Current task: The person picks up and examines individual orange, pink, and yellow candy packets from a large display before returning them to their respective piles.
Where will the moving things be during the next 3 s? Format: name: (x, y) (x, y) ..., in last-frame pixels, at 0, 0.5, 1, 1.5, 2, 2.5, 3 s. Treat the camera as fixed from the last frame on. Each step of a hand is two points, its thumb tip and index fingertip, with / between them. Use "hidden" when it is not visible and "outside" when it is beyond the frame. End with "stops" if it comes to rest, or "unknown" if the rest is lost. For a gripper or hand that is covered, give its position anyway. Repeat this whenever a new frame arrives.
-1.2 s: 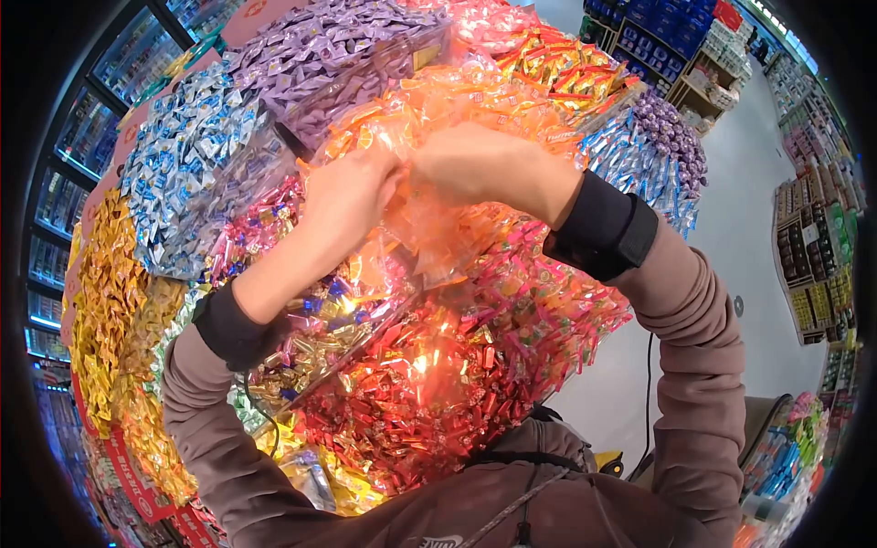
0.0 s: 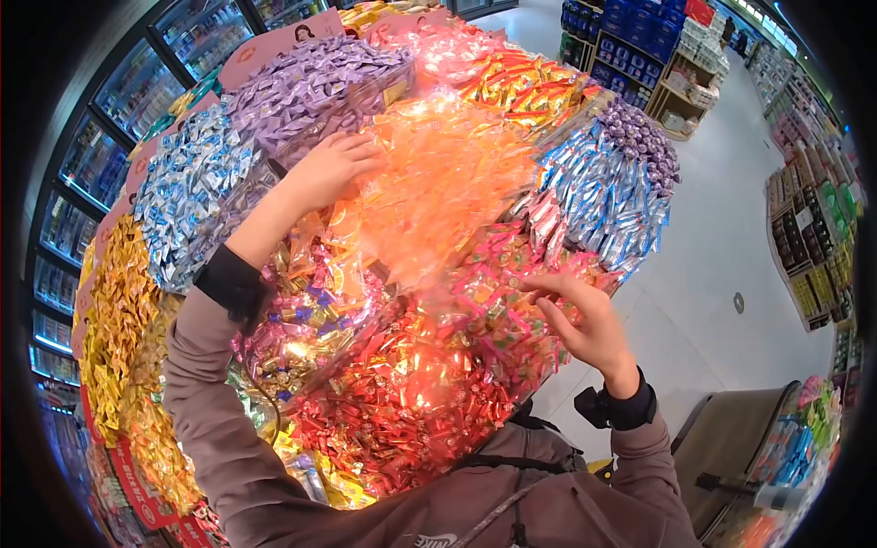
orange candy packet with orange-slice print: hidden (357, 137) (569, 297) (589, 297) (593, 282) (532, 252) (395, 101)
left hand: (350, 184)/(379, 165) (354, 147)/(351, 123) (548, 306)/(554, 282) (580, 307)/(589, 281) (576, 286)/(587, 278) (529, 256)/(524, 222) (389, 122)/(379, 105)
right hand: (540, 304)/(530, 281) (572, 301)/(561, 285) (619, 310)/(599, 298) (604, 334)/(585, 328) (607, 305)/(579, 308) (581, 321)/(563, 316) (590, 305)/(575, 303)

